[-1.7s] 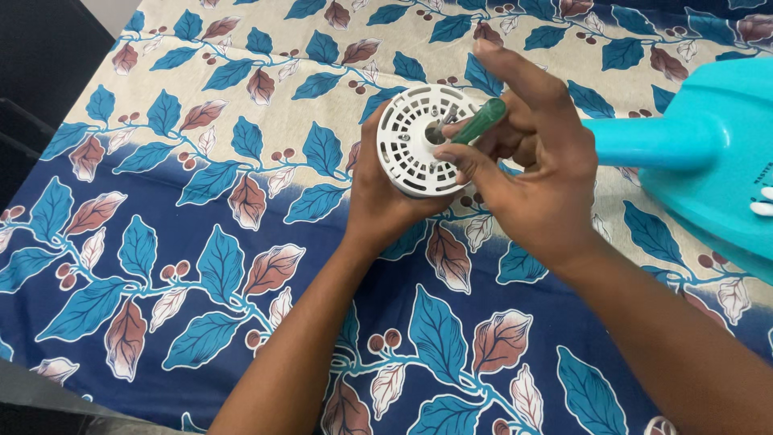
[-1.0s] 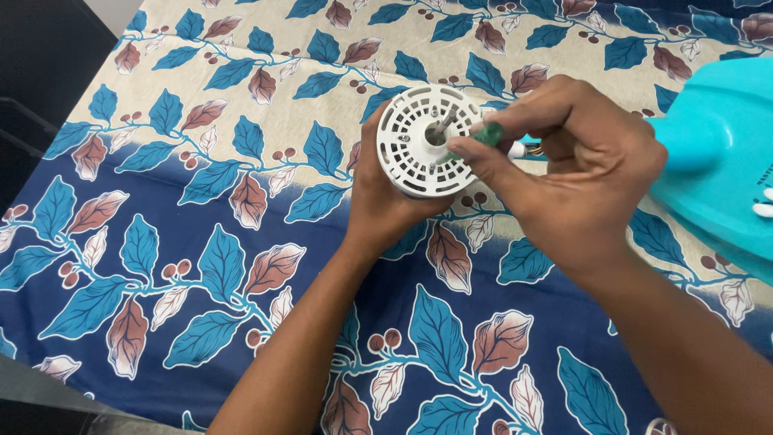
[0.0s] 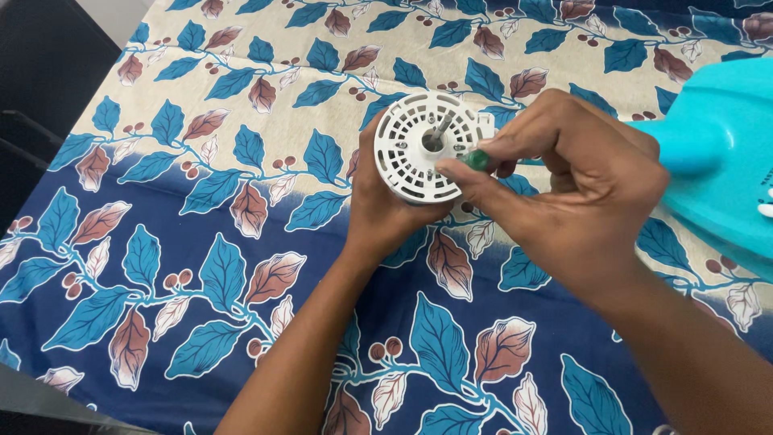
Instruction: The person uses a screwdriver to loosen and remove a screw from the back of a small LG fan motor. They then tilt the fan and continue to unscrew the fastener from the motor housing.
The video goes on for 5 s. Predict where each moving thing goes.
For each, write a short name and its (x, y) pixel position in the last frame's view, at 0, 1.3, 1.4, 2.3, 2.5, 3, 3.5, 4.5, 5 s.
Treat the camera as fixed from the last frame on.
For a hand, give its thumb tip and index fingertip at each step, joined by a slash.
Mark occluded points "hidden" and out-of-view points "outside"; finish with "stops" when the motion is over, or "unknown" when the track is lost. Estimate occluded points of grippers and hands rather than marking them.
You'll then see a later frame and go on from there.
green-handled screwdriver: (473, 161) (455, 154) (446, 158) (478, 148) (471, 138) (505, 107) (505, 109) (480, 132) (465, 126)
right hand: (455, 163)/(485, 138) (446, 172)/(467, 137) (450, 165)/(460, 137) (460, 150)/(496, 125) (475, 143)/(498, 108) (539, 85)/(531, 64) (534, 87)/(526, 69) (528, 121)/(491, 109) (476, 115)/(507, 92)

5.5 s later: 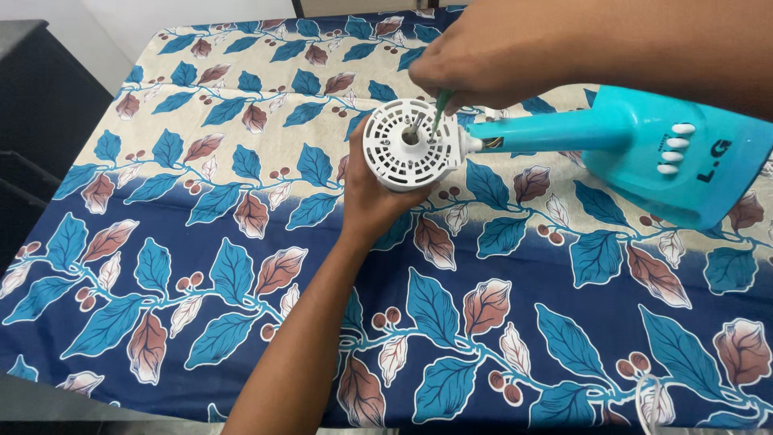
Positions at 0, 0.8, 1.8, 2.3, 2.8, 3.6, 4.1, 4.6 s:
green-handled screwdriver: (440, 106) (449, 121) (446, 121) (440, 131) stops
right hand: (454, 111)/(444, 82) (469, 125)/(465, 92) (463, 126)/(452, 95) (457, 126)/(481, 108) (453, 124)/(485, 130) (488, 128)/(465, 124) (483, 127)/(457, 120) (478, 126)/(455, 123)

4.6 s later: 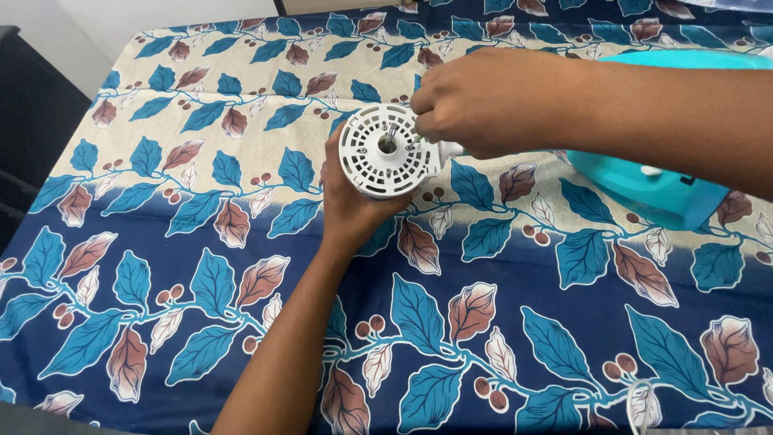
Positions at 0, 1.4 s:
right hand: (457, 127)/(433, 125) (445, 131)/(462, 133)

